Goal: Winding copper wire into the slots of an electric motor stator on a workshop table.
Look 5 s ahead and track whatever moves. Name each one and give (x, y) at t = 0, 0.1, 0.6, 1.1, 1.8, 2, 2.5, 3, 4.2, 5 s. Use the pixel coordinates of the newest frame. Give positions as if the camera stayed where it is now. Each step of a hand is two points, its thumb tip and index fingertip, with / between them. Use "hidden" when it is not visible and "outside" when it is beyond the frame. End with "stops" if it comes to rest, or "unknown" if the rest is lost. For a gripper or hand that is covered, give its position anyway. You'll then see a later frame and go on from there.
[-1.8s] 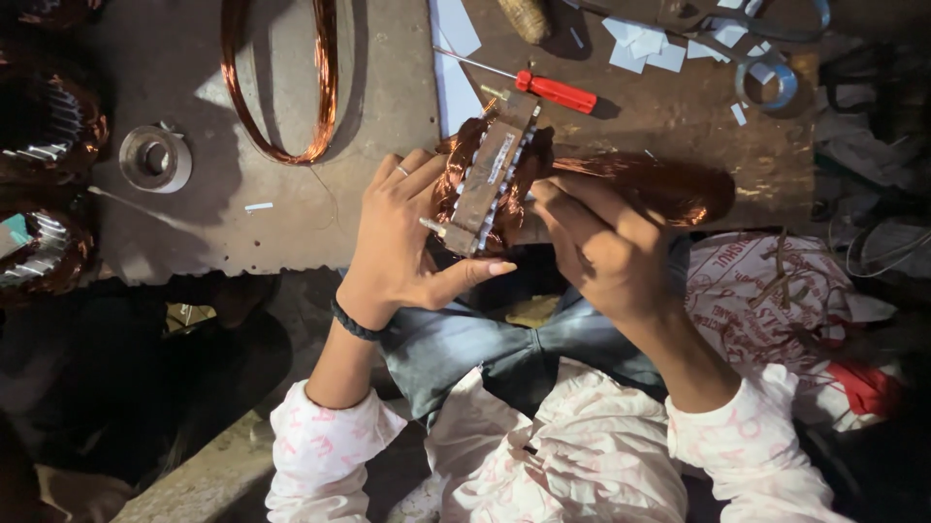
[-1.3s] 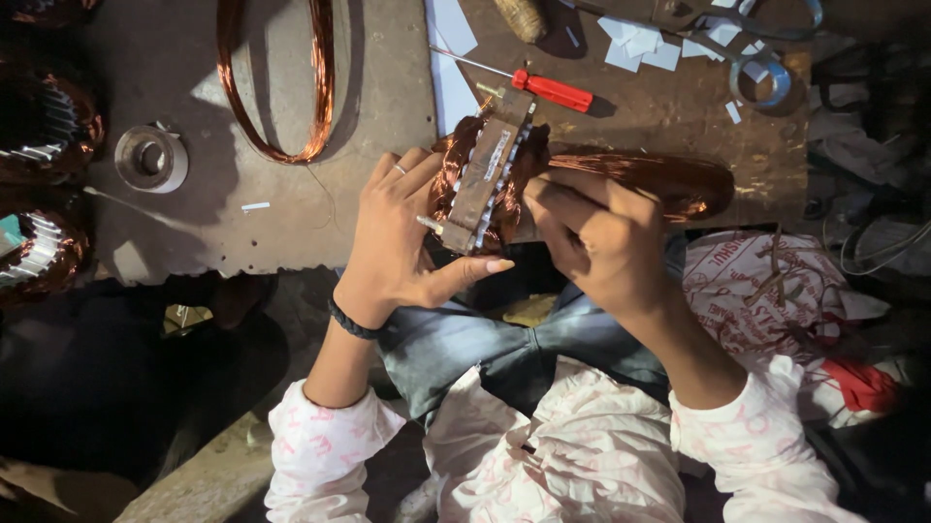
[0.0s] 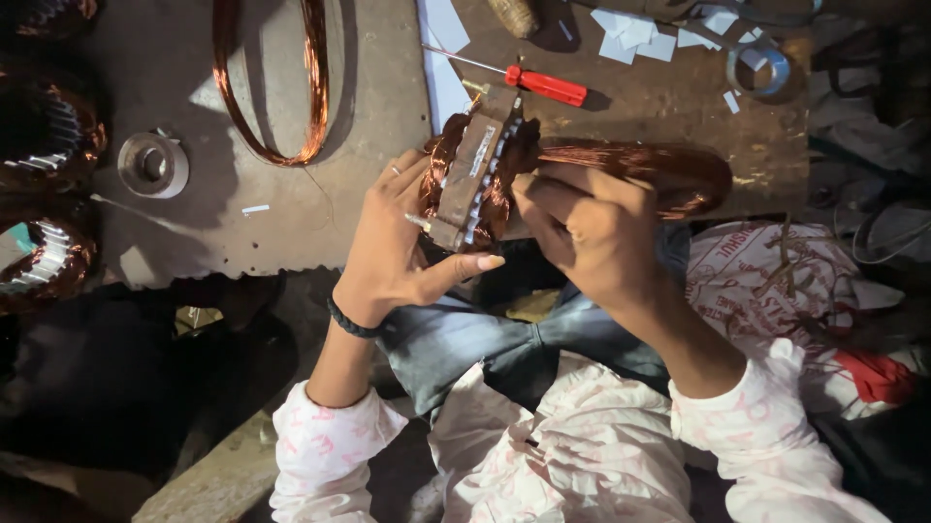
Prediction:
motor stator with copper windings: (477, 174) (479, 173) (476, 170) (477, 170) (477, 181) (474, 181) (472, 181) (484, 178) (520, 162) (508, 172)
copper wire coil: (637, 173) (639, 172) (631, 171) (627, 163) (633, 179) (630, 178) (626, 180) (634, 190) (585, 243) (560, 243)
left hand: (498, 267)/(473, 179) (498, 268)/(480, 183) (499, 264)/(481, 168) (496, 267)/(480, 183) (486, 265)/(449, 171) (484, 268)/(457, 169) (484, 274)/(474, 185) (488, 265)/(424, 170) (496, 152)/(447, 124) (438, 201)/(443, 196)
right hand: (522, 193)/(520, 179) (523, 197)/(520, 181) (528, 191)/(525, 186) (527, 161)/(534, 151) (551, 228)/(525, 199) (545, 213)/(524, 186) (548, 223)/(525, 199) (555, 209)/(534, 185) (586, 189)/(614, 193) (558, 235)/(553, 203)

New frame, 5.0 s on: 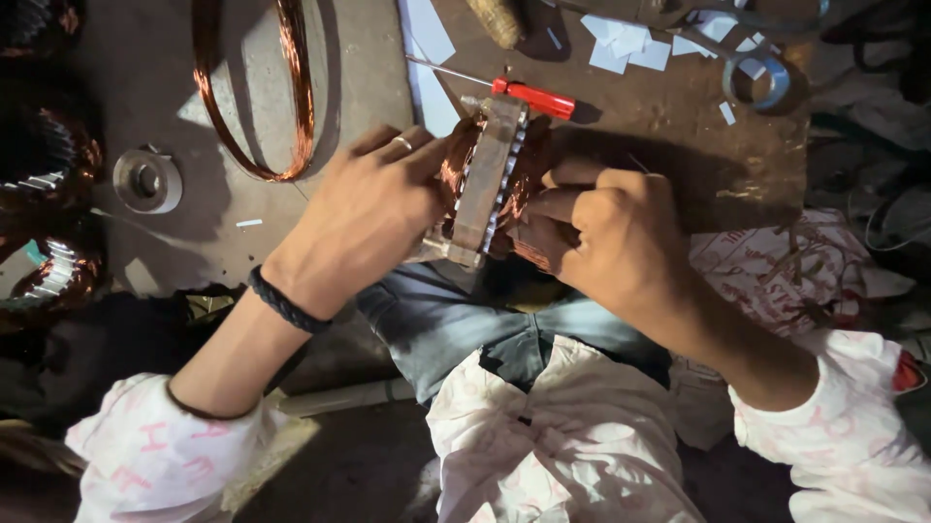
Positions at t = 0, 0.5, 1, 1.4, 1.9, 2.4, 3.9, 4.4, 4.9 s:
motor stator with copper windings: (489, 180) (498, 194) (495, 191) (492, 190) (488, 199) (486, 198) (498, 192) stops
copper wire coil: (544, 250) (537, 255) (535, 259) (536, 258) (526, 260) (520, 272) (538, 293) (548, 297) (550, 299)
left hand: (419, 212)/(425, 207) (416, 216)/(436, 211) (426, 219)/(444, 206) (422, 220)/(443, 189) (421, 263)/(447, 190) (426, 272)/(464, 165) (443, 207)/(470, 178) (416, 205)/(431, 199) (425, 207)/(435, 195)
right hand: (542, 242)/(535, 210) (528, 239)/(537, 225) (536, 236)/(542, 228) (533, 233)/(559, 223) (529, 232)/(537, 217) (514, 238)/(517, 228) (525, 239)/(529, 228) (524, 229)/(521, 213) (526, 226)/(543, 224)

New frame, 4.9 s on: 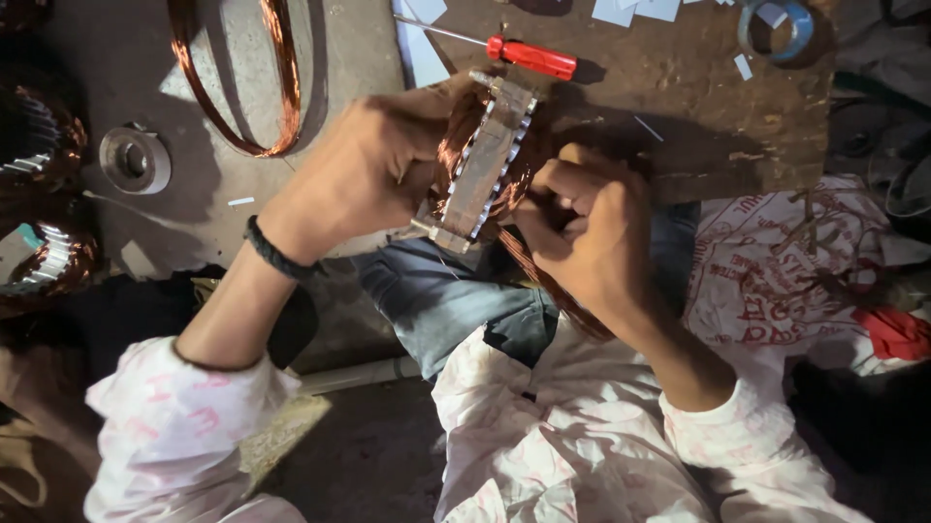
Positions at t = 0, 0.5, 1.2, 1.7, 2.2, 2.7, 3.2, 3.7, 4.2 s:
motor stator with copper windings: (484, 164) (478, 170) (477, 164) (477, 165) (475, 124) (472, 118) (438, 164) (452, 163) (460, 160)
copper wire coil: (543, 273) (538, 271) (536, 265) (537, 267) (562, 239) (562, 239) (562, 239) (519, 251) (525, 252)
small white insulation paper piece: (658, 7) (658, 7) (658, 7) (658, 7) (642, 25) (669, 198) (664, 204) hidden hidden
left hand: (415, 181)/(424, 168) (443, 260)/(438, 186) (428, 236)/(433, 190) (422, 241)/(434, 183) (437, 220)/(434, 152) (485, 179)/(443, 145) (442, 241)/(431, 191) (464, 239)/(438, 177) (467, 243)/(450, 168)
right hand: (520, 198)/(538, 195) (516, 195)/(535, 197) (516, 197)/(532, 202) (513, 203)/(528, 207) (652, 117)/(655, 71) (693, 198)/(691, 203) (685, 186)/(674, 173) (508, 184)/(507, 166) (508, 185)/(502, 166)

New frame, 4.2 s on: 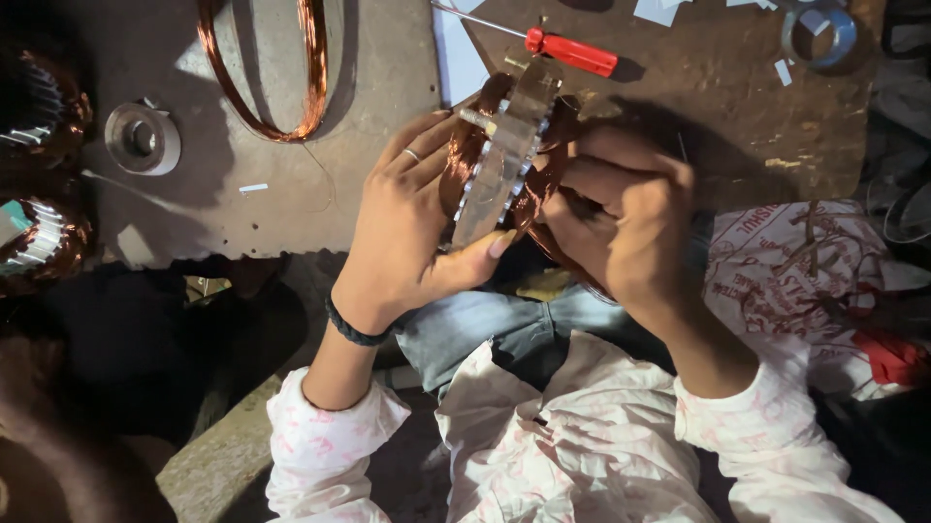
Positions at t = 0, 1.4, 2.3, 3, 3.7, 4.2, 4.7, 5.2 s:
motor stator with copper windings: (503, 157) (496, 161) (493, 173) (442, 118) (451, 148) (485, 176) (498, 176) (490, 176)
copper wire coil: (564, 253) (582, 261) (582, 261) (557, 238) (587, 227) (620, 214) (642, 213) (639, 221)
left hand: (505, 240)/(489, 164) (497, 238)/(486, 167) (493, 247)/(413, 139) (451, 63)/(414, 28) (441, 140)/(414, 99) (360, 163)/(372, 86) (489, 144)/(519, 105) (389, 108)/(367, 34)
right hand: (549, 185)/(545, 166) (535, 148)/(580, 94) (562, 183)/(562, 133) (633, 234)/(583, 248) (689, 261)/(679, 284) (743, 235)/(728, 262) (749, 229)/(737, 254) (760, 254)/(723, 280)

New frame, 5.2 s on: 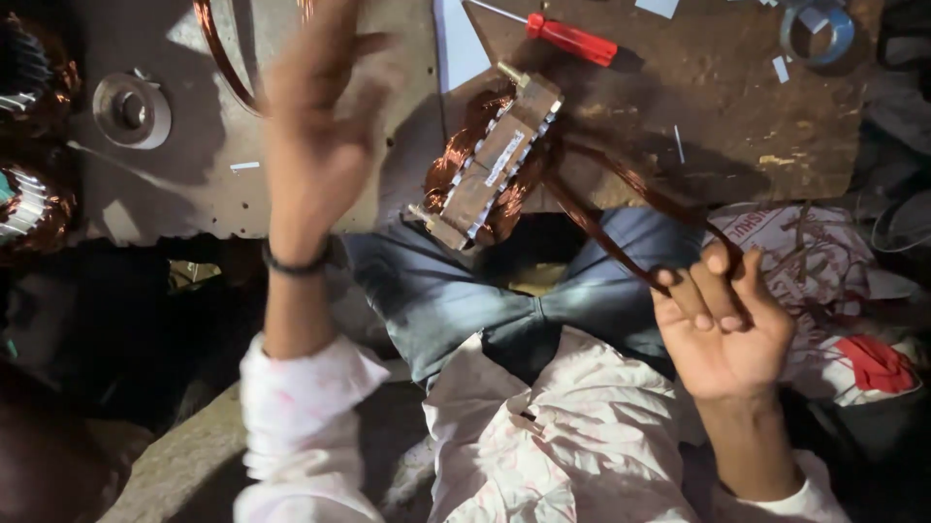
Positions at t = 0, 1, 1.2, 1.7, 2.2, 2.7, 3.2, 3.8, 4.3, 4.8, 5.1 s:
motor stator with copper windings: (492, 163) (495, 162) (487, 166) (479, 162) (491, 188) (525, 171) (516, 175) (501, 180) (491, 170) stops
copper wire coil: (640, 215) (592, 202) (560, 201) (544, 188) (568, 175) (571, 188) (615, 191) (608, 135) (610, 144) (610, 144) (605, 162)
left hand: (389, 89)/(368, 10) (551, 251)/(576, 232) (536, 240)/(552, 180) (517, 328)/(437, 274) (483, 276)/(409, 181) (492, 197)/(504, 205) (484, 211)/(506, 188) (443, 198)/(448, 186) (442, 179)/(450, 154) (448, 175)/(443, 162) (450, 164)/(464, 136)
right hand: (761, 250)/(723, 276) (579, 209)/(605, 198) (521, 220)/(541, 140) (524, 208)/(547, 86) (587, 152)/(577, 77) (578, 129)/(541, 89) (616, 273)/(595, 248) (569, 197)/(568, 168) (577, 169)/(554, 155) (569, 175)/(555, 169) (549, 197)/(550, 187)

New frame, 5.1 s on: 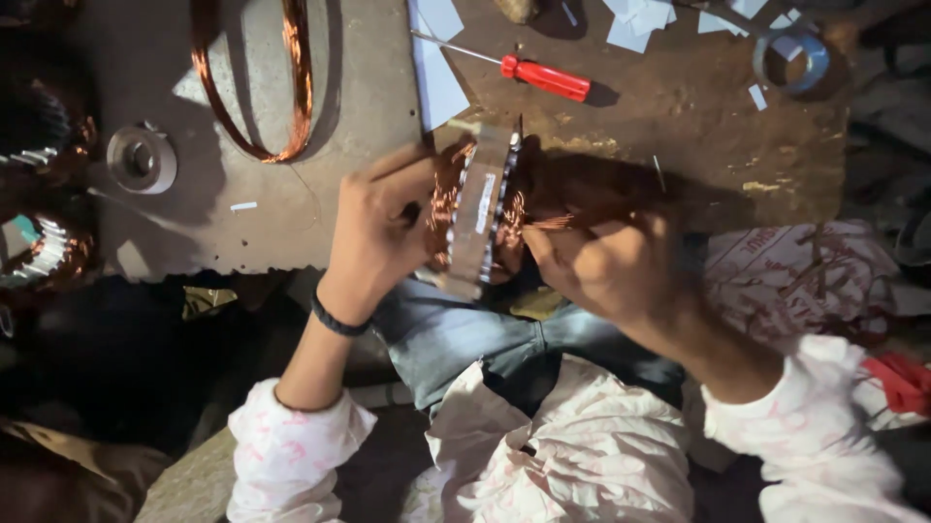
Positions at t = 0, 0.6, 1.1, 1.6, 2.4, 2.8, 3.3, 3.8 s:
motor stator with copper windings: (477, 211) (486, 190) (480, 183) (482, 181) (491, 185) (490, 191) (486, 191) (496, 187)
copper wire coil: (585, 196) (600, 196) (602, 195) (597, 189) (604, 196) (600, 195) (600, 190) (612, 199)
left hand: (440, 200)/(451, 174) (433, 202)/(452, 162) (429, 201)/(436, 174) (454, 192)/(469, 150) (434, 212)/(459, 166) (460, 202)/(466, 168) (441, 214)/(464, 180) (452, 204)/(464, 173)
right hand: (536, 228)/(536, 219) (537, 226)/(544, 223) (543, 220)/(549, 207) (533, 226)/(548, 222) (546, 227)/(554, 207) (544, 228)/(547, 209) (546, 225)/(555, 212) (550, 213)/(555, 196)

